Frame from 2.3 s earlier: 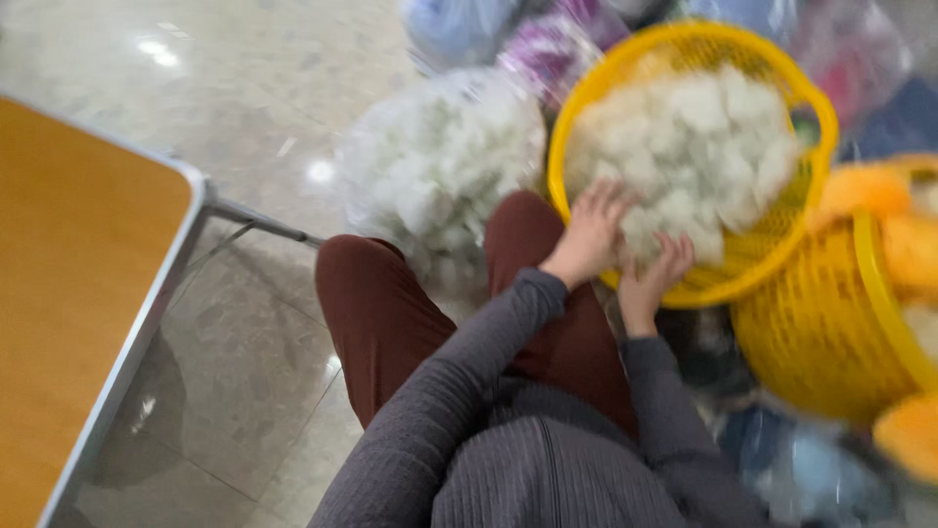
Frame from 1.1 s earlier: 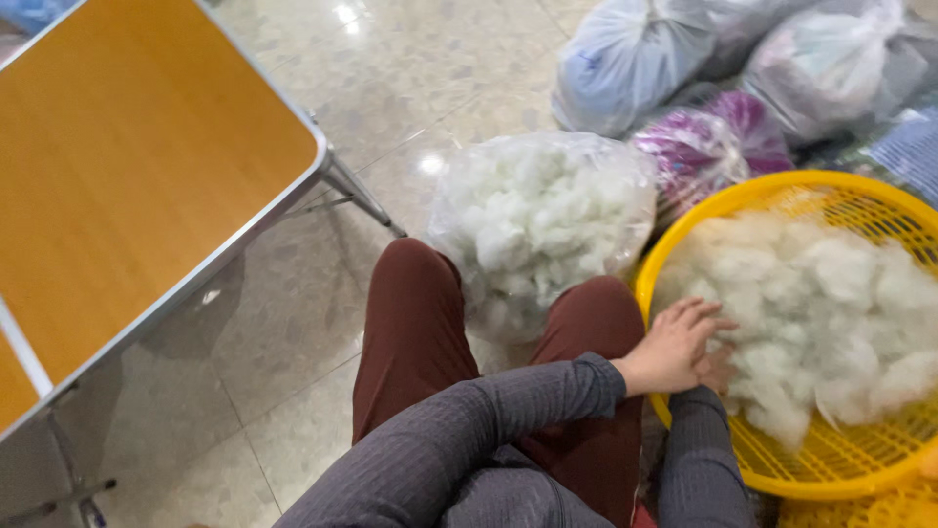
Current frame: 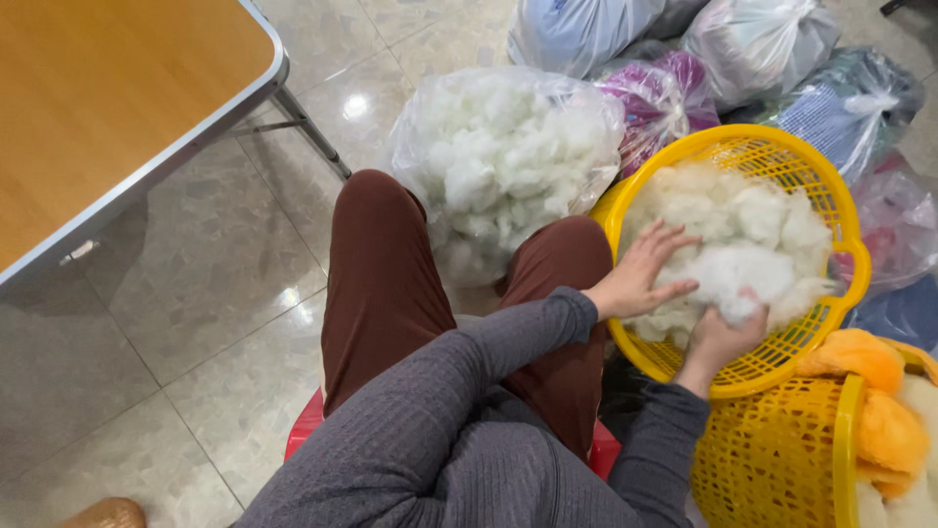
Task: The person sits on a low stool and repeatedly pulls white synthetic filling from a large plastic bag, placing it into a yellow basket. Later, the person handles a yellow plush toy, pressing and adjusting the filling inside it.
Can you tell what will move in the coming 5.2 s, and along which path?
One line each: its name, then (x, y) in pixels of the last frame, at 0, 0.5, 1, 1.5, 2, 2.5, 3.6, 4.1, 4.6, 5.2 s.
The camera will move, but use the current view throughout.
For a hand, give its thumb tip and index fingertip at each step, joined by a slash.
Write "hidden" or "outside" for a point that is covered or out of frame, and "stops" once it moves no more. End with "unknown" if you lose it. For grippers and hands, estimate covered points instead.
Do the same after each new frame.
clump of white filling: (736, 279) (554, 121) (423, 64) hidden hidden hidden hidden hidden hidden hidden
clump of white filling: hidden hidden hidden hidden hidden hidden hidden (695, 328) (740, 266) (506, 145)
left hand: (693, 290)/(699, 239) (562, 151)/(549, 128) (449, 117)/(449, 97) (451, 138)/(437, 117) (497, 175)/(488, 135) (662, 250)/(699, 222) (641, 310)/(666, 282) (650, 315)/(683, 294) (582, 208)/(603, 180) (518, 162)/(492, 114)
right hand: (717, 301)/(740, 291) (545, 151)/(566, 116) (502, 167)/(513, 139) (486, 190)/(485, 173) (523, 181)/(518, 168) (693, 292)/(700, 281) (648, 339)/(709, 310) (682, 344)/(691, 334) (732, 310)/(748, 304) (514, 175)/(525, 158)

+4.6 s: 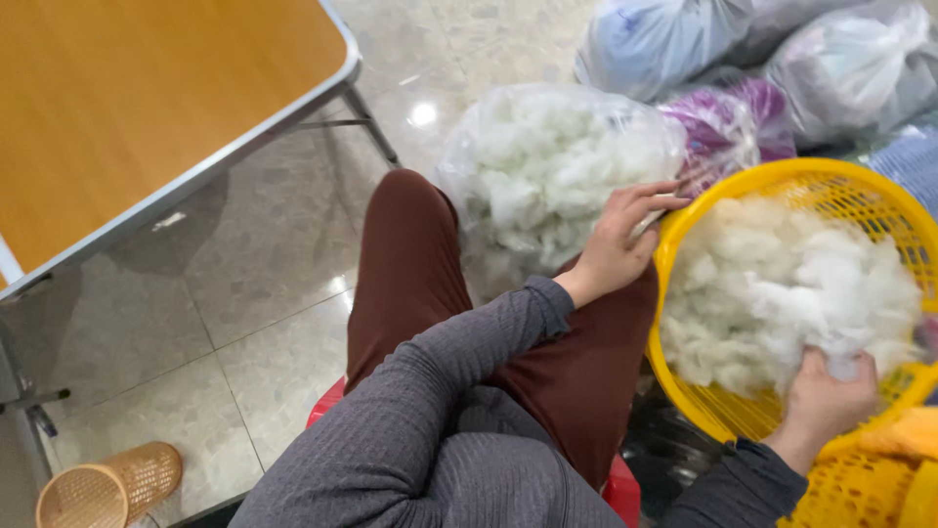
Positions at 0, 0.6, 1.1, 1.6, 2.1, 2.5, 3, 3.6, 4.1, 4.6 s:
clear plastic bag of white filling: (554, 173) (554, 173) (572, 187) (561, 185) (554, 171) (559, 176) (555, 171) stops
clump of white filling: (828, 311) (579, 155) (568, 155) hidden hidden hidden hidden hidden hidden hidden
left hand: (653, 229)/(681, 202) (589, 174)/(568, 124) (552, 153)/(570, 126) (547, 227)/(559, 231) (517, 254)/(532, 243) (497, 291)/(530, 266) (523, 271)/(543, 243) (567, 195)/(571, 167) (570, 217)/(579, 203) (518, 251)/(516, 249)
right hand: (812, 358)/(832, 355) (582, 186)/(596, 170) (552, 251)/(570, 242) (562, 263)/(559, 269) (554, 272)/(554, 276) (533, 289)/(540, 284) (541, 254)/(555, 258) (563, 226)/(597, 203) (562, 202)/(587, 179) (586, 194)/(635, 190)

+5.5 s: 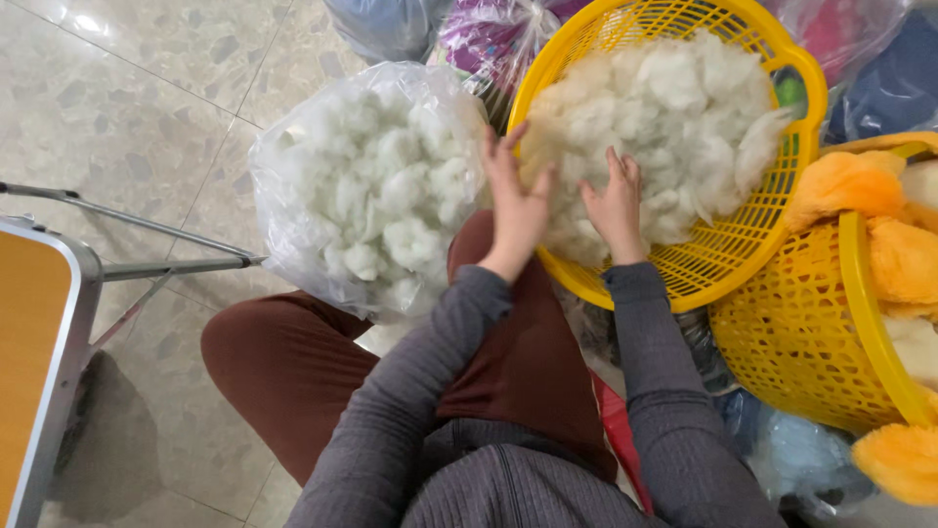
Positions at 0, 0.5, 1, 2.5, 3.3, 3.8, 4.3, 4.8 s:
clump of white filling: hidden hidden (615, 160) (369, 150) (361, 150) hidden hidden hidden
left hand: (549, 165)/(520, 126) (572, 176)/(543, 131) (578, 175)/(556, 128) (363, 216)/(303, 163) (398, 209)/(374, 162) (455, 175)/(437, 130) (474, 219)/(476, 210) (423, 227)/(421, 205)
right hand: (580, 183)/(609, 146) (548, 177)/(546, 116) (598, 190)/(596, 179) (394, 180)/(391, 137) (422, 150)/(426, 129) (447, 164)/(456, 117) (434, 163)/(417, 126) (394, 189)/(391, 174)

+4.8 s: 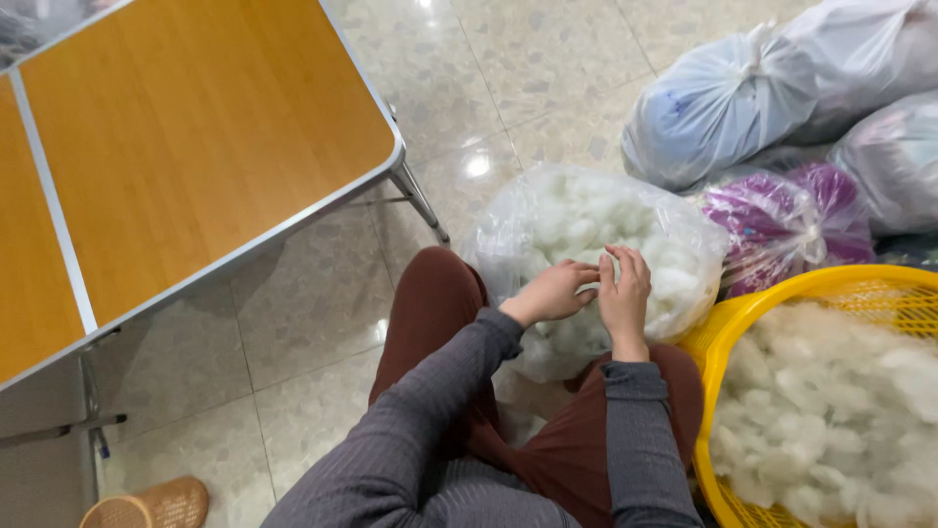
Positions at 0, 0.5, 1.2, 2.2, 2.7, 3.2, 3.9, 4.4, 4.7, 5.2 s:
clump of white filling: hidden hidden hidden hidden (785, 393) (831, 457) (851, 428) (614, 221) (603, 206) hidden
left hand: (588, 298)/(599, 283) (574, 290)/(577, 262) (764, 403)/(807, 378) (744, 402)/(762, 359) (767, 399)/(770, 355) (779, 479)/(821, 404) (763, 426)/(799, 400) (571, 241)/(579, 214) (588, 261)/(609, 219) (577, 256)/(587, 235)
right hand: (604, 258)/(608, 247) (614, 289)/(630, 266) (797, 474)/(827, 468) (723, 378)/(803, 357) (765, 408)/(785, 406) (796, 475)/(822, 472) (768, 455)/(817, 436) (612, 266)/(650, 246) (599, 268)/(634, 244) (602, 262)/(646, 240)

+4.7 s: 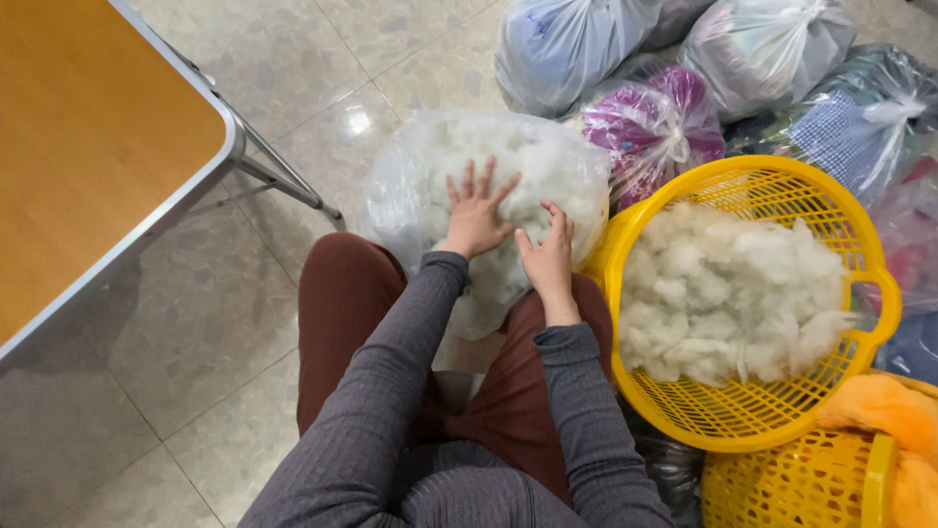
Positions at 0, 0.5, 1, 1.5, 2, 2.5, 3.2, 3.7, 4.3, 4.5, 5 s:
clear plastic bag of white filling: (484, 205) (484, 205) (484, 205) (484, 205) (484, 205) (484, 205) (484, 205) (484, 205) (484, 205) (484, 205) (503, 190)
clump of white filling: hidden hidden hidden hidden hidden hidden (732, 295) (715, 326) (693, 214) (560, 156) (550, 164)
left hand: (505, 225)/(516, 177) (493, 220)/(497, 195) (498, 242)/(502, 206) (679, 293)/(663, 217) (700, 341)/(713, 281) (679, 329)/(682, 268) (683, 329)/(684, 269) (710, 328)/(698, 302) (645, 229)/(653, 215) (544, 180)/(544, 166) (547, 206)/(558, 157)
right hand: (517, 232)/(545, 199) (519, 224)/(555, 192) (528, 218)/(555, 190) (672, 309)/(699, 295) (725, 348)/(772, 345) (755, 298)/(841, 293) (712, 329)/(719, 320) (667, 356)/(682, 327) (607, 269)/(623, 245) (526, 246)/(536, 203) (581, 205)/(586, 198)

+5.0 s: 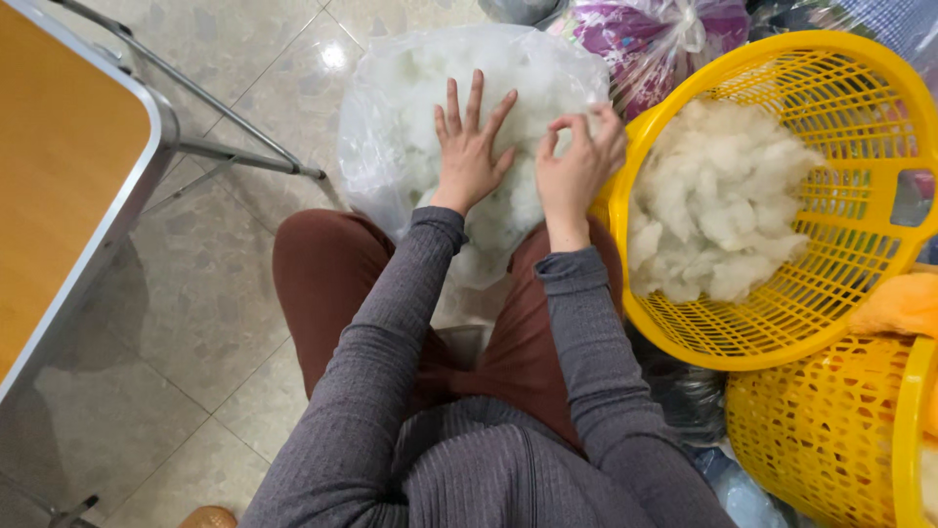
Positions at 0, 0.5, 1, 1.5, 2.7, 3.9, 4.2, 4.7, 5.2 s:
clear plastic bag of white filling: (469, 139) (480, 135) (479, 132) (488, 120) (470, 146) stops
small tuft of white filling: hidden hidden hidden hidden hidden (715, 259) (709, 235) (671, 177) (444, 134)
left hand: (513, 152)/(511, 94) (510, 177)/(511, 153) (500, 218)/(489, 203) (529, 164)/(533, 135) (707, 234)/(741, 200) (704, 291)/(719, 251) (693, 249)/(699, 213) (653, 175)/(650, 160) (470, 151)/(411, 126)
right hand: (549, 144)/(552, 135) (578, 145)/(607, 106) (577, 146)/(616, 102) (572, 140)/(587, 107) (712, 242)/(784, 227) (680, 277)/(765, 244) (683, 257)/(771, 245) (670, 269)/(743, 254) (675, 271)/(743, 251)

